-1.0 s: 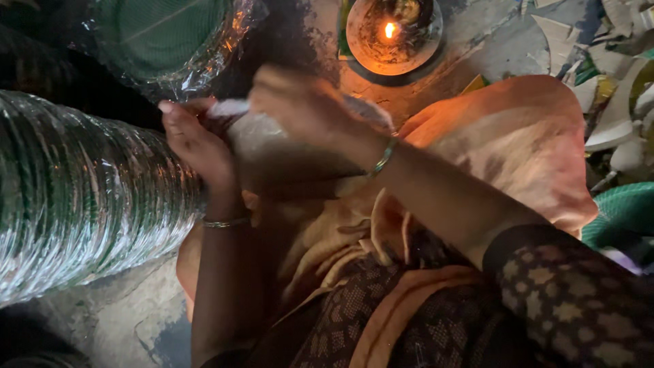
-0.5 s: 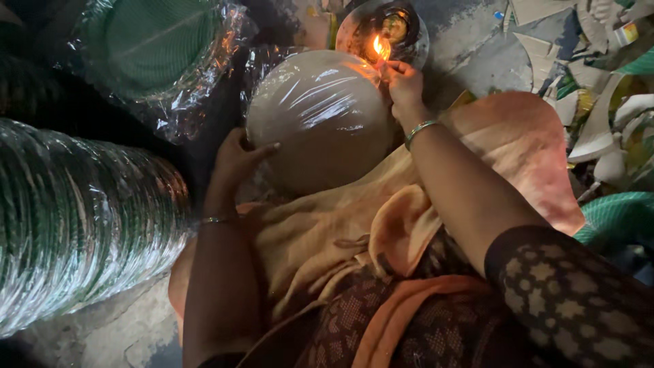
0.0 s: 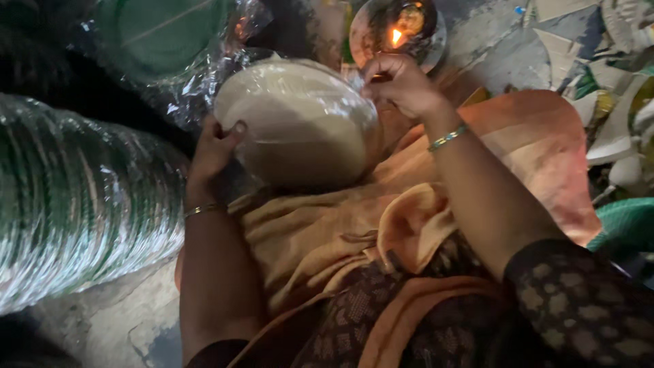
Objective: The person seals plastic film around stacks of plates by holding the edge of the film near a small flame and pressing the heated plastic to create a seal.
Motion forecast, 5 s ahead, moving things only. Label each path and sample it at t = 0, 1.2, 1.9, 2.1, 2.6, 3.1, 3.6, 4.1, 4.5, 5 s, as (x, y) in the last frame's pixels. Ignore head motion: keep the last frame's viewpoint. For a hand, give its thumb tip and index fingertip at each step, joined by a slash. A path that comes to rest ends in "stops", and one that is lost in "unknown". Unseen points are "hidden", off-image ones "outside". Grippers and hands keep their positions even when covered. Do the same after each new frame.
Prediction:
plastic-wrapped stack of green paper plates: (298, 123) (285, 126) (266, 115) (293, 110) (337, 111) (300, 123) (321, 112) (306, 105) (157, 135) outside
left hand: (244, 127)/(233, 116) (205, 169)/(201, 176) (163, 106)/(164, 89) (214, 96)/(217, 98) (260, 95)/(257, 95) (245, 83)/(247, 73) (233, 84)/(240, 98) (254, 106)/(238, 108) (141, 171)/(12, 143) outside
right hand: (365, 89)/(368, 80) (393, 116)/(402, 116) (328, 59)/(335, 58) (344, 60)/(344, 60) (388, 52)/(403, 54) (335, 95)/(327, 81) (357, 44)/(362, 47) (375, 55)/(375, 52) (260, 134)/(247, 93) outside

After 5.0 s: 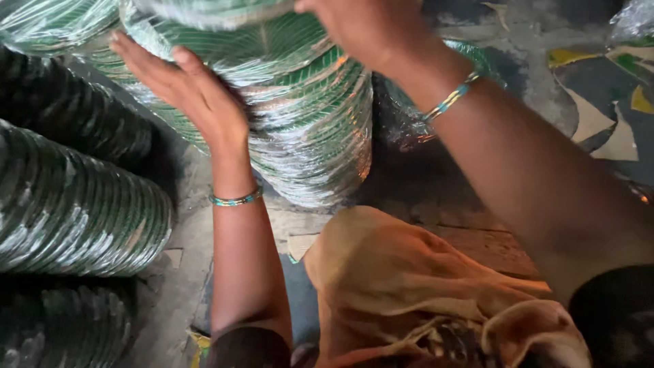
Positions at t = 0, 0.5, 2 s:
plastic-wrapped stack of green paper plates: (450, 80) (450, 80) (465, 169)
left hand: (179, 56)/(117, 38) (417, 110)/(422, 80) unknown
right hand: (298, 17)/(305, 7) (507, 70)/(509, 63) (583, 169)/(572, 155)

